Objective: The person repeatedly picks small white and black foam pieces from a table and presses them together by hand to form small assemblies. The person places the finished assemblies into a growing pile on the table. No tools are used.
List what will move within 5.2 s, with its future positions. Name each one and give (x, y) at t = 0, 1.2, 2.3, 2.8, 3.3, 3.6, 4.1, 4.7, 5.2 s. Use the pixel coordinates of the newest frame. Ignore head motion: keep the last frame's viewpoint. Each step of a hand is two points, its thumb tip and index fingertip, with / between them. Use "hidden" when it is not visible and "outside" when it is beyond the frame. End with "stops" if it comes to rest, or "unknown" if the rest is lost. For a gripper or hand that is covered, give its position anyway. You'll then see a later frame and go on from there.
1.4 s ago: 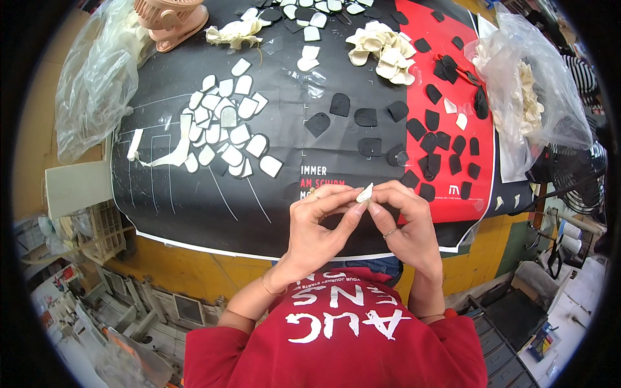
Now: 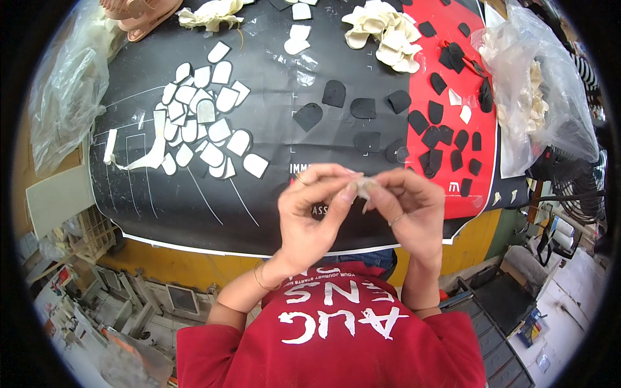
white foam piece: (363, 186) (368, 145) (365, 144) (315, 144) (243, 166) stops
white foam piece: hidden hidden hidden (344, 197) (345, 193) (344, 191) (359, 213) (364, 189) (365, 186)
black foam piece: (367, 142) (367, 142) (367, 140) (317, 150) hidden hidden hidden hidden hidden
left hand: (348, 189)/(354, 176) (352, 175)/(352, 153) (346, 172)/(351, 145) (311, 179)/(299, 148) (310, 190)/(308, 169) (330, 193)/(333, 185) (341, 216)/(340, 206) (340, 206)/(349, 190) (344, 205)/(353, 187)
right hand: (372, 188)/(368, 178) (375, 143)/(375, 144) (378, 137)/(392, 134) (389, 139)/(400, 147) (354, 205)/(366, 191) (351, 208)/(361, 196) (355, 225)/(360, 208) (357, 207)/(368, 198) (361, 204)/(366, 194)

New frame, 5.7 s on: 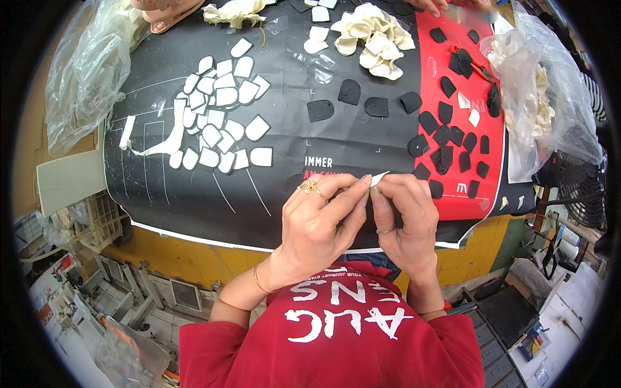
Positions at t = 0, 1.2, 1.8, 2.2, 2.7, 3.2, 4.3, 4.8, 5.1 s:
white foam piece: (377, 178) (376, 184) (372, 197) (373, 197) (370, 180) (394, 149) (378, 161) (381, 169) (372, 154)
white foam piece: hidden hidden (358, 183) (310, 146) (310, 146) hidden hidden hidden hidden
left hand: (356, 198)/(367, 179) (356, 201)/(365, 184) (337, 187)/(339, 179) (364, 214)/(374, 185) (359, 190)/(365, 175) (326, 125)/(316, 120) (356, 162)/(360, 150) (364, 179)/(366, 163) (353, 161)/(356, 150)
right hand: (372, 194)/(378, 187) (370, 203)/(377, 194) (379, 209)/(384, 205) (373, 210)/(377, 203) (365, 191)/(370, 176) (395, 155)/(404, 155) (386, 162)/(389, 153) (390, 173)/(393, 163) (379, 159)/(382, 150)

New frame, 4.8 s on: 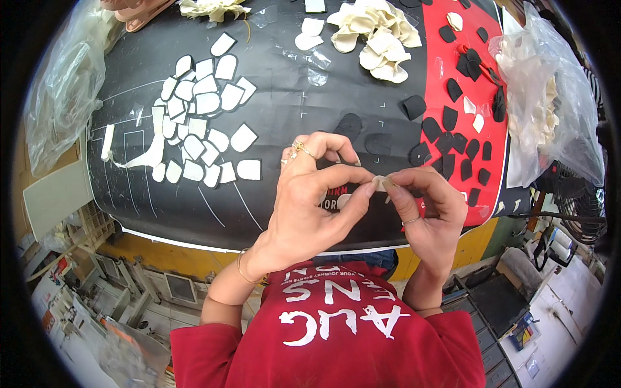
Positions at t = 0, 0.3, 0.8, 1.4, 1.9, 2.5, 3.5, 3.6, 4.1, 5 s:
white foam piece: (380, 182) (370, 164) (383, 150) (375, 145) (373, 145) (373, 145) (373, 142) (372, 142) (364, 157) (369, 197)
left hand: (361, 193)/(364, 177) (350, 172)/(354, 161) (329, 164)/(340, 140) (344, 169)/(353, 145) (344, 169)/(357, 141) (344, 172)/(361, 140) (341, 157)/(359, 139) (343, 155)/(358, 137) (359, 165)/(360, 147) (359, 194)/(362, 186)
right hand: (389, 187)/(393, 177) (378, 170)/(381, 160) (392, 158)/(395, 150) (381, 146)/(383, 139) (379, 145)/(381, 138) (379, 141)/(404, 118) (388, 139)/(396, 128) (381, 144)/(390, 136) (387, 157)/(383, 145) (378, 195)/(377, 187)

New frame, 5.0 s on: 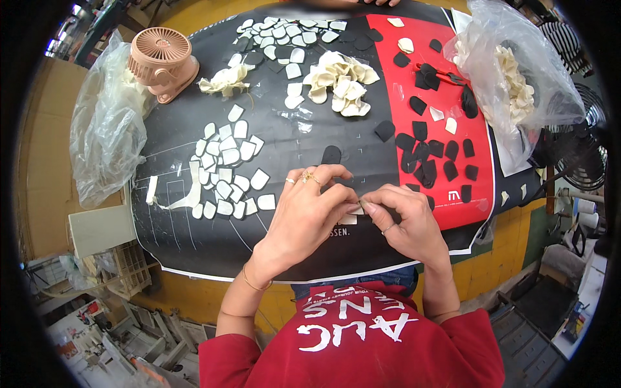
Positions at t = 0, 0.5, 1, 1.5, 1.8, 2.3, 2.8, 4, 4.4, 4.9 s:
white foam piece: (357, 208) (352, 215) (351, 219) (298, 134) (293, 102) stops
white foam piece: hidden hidden hidden (318, 213) (346, 184) (362, 193) (360, 209) (359, 169) stops
left hand: (350, 207)/(349, 200) (341, 217)/(344, 208) (334, 223)/(339, 214) (289, 134)/(286, 128) (340, 182)/(336, 162) (357, 205)/(351, 194) (347, 213)/(351, 205) unknown
right hand: (367, 206)/(366, 200) (363, 215)/(362, 211) (378, 173)/(377, 171) (378, 160)/(384, 148) (356, 185)/(355, 159) (369, 190)/(374, 187) (364, 208)/(365, 202) (366, 166)/(370, 165) stops

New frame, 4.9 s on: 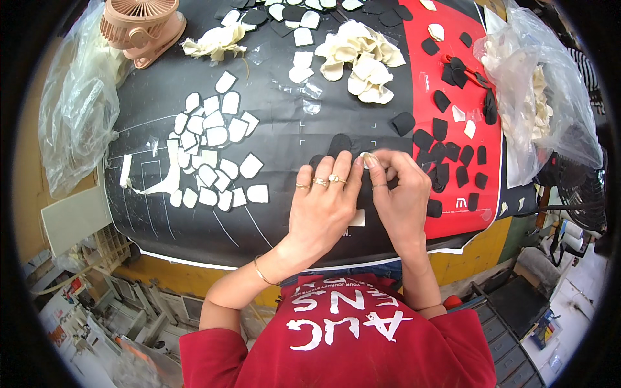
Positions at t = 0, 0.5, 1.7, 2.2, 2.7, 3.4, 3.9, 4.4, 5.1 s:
white foam piece: (366, 160) (367, 159) (288, 199) (278, 190) stops
white foam piece: (357, 218) (357, 218) (383, 213) (373, 229) (380, 212) (378, 209) (378, 208) (345, 191) (364, 200)
black foam piece: (366, 160) (367, 159) (288, 202) hidden hidden hidden hidden hidden hidden
left hand: (342, 189)/(357, 162) (345, 192)/(356, 161) (298, 217)/(298, 199) (353, 225)/(359, 214) (362, 218)/(369, 207) (361, 217)/(369, 205) (362, 218)/(369, 205) (328, 195)/(332, 186) (308, 184)/(312, 166)
right hand: (370, 161)/(377, 157) (374, 154)/(394, 138) (376, 213)/(383, 206) (378, 221)/(393, 197) (374, 222)/(377, 215) (377, 221)/(378, 214) (375, 220)/(377, 214) (402, 208)/(412, 215) (370, 200)/(368, 191)

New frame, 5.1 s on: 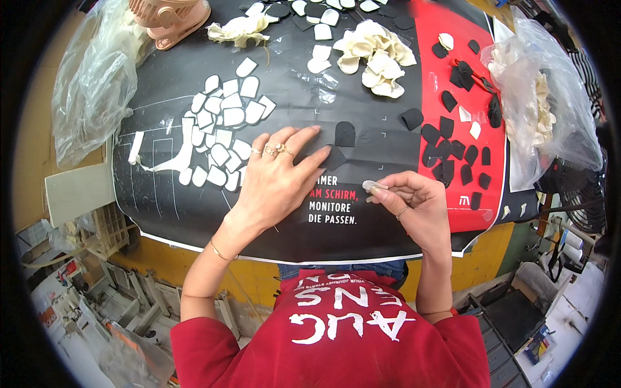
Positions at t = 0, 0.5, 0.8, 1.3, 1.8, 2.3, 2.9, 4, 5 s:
white foam piece: (373, 187) (349, 178) (343, 174) (342, 174) (347, 170) (345, 172) (283, 154) stops
white foam piece: (422, 194) (424, 195) (424, 195) (424, 195) (424, 195) (424, 195) (424, 195) (390, 208) (381, 187)
black foam piece: (334, 158) (345, 173) (345, 173) (345, 173) (349, 171) (347, 172) hidden hidden hidden
left hand: (317, 172)/(323, 154) (328, 193)/(330, 182) (330, 198)/(334, 184) (331, 198)/(335, 183) (328, 200)/(337, 180) (328, 199)/(337, 178) (270, 167)/(265, 156) (367, 216)/(373, 208) (366, 206)/(375, 192)
right hand: (378, 190)/(375, 181) (358, 178)/(359, 171) (353, 169)/(352, 165) (351, 169)/(353, 164) (350, 171)/(358, 149) (359, 162)/(373, 141) (438, 189)/(447, 180) (383, 213)/(407, 195) (381, 206)/(386, 197)

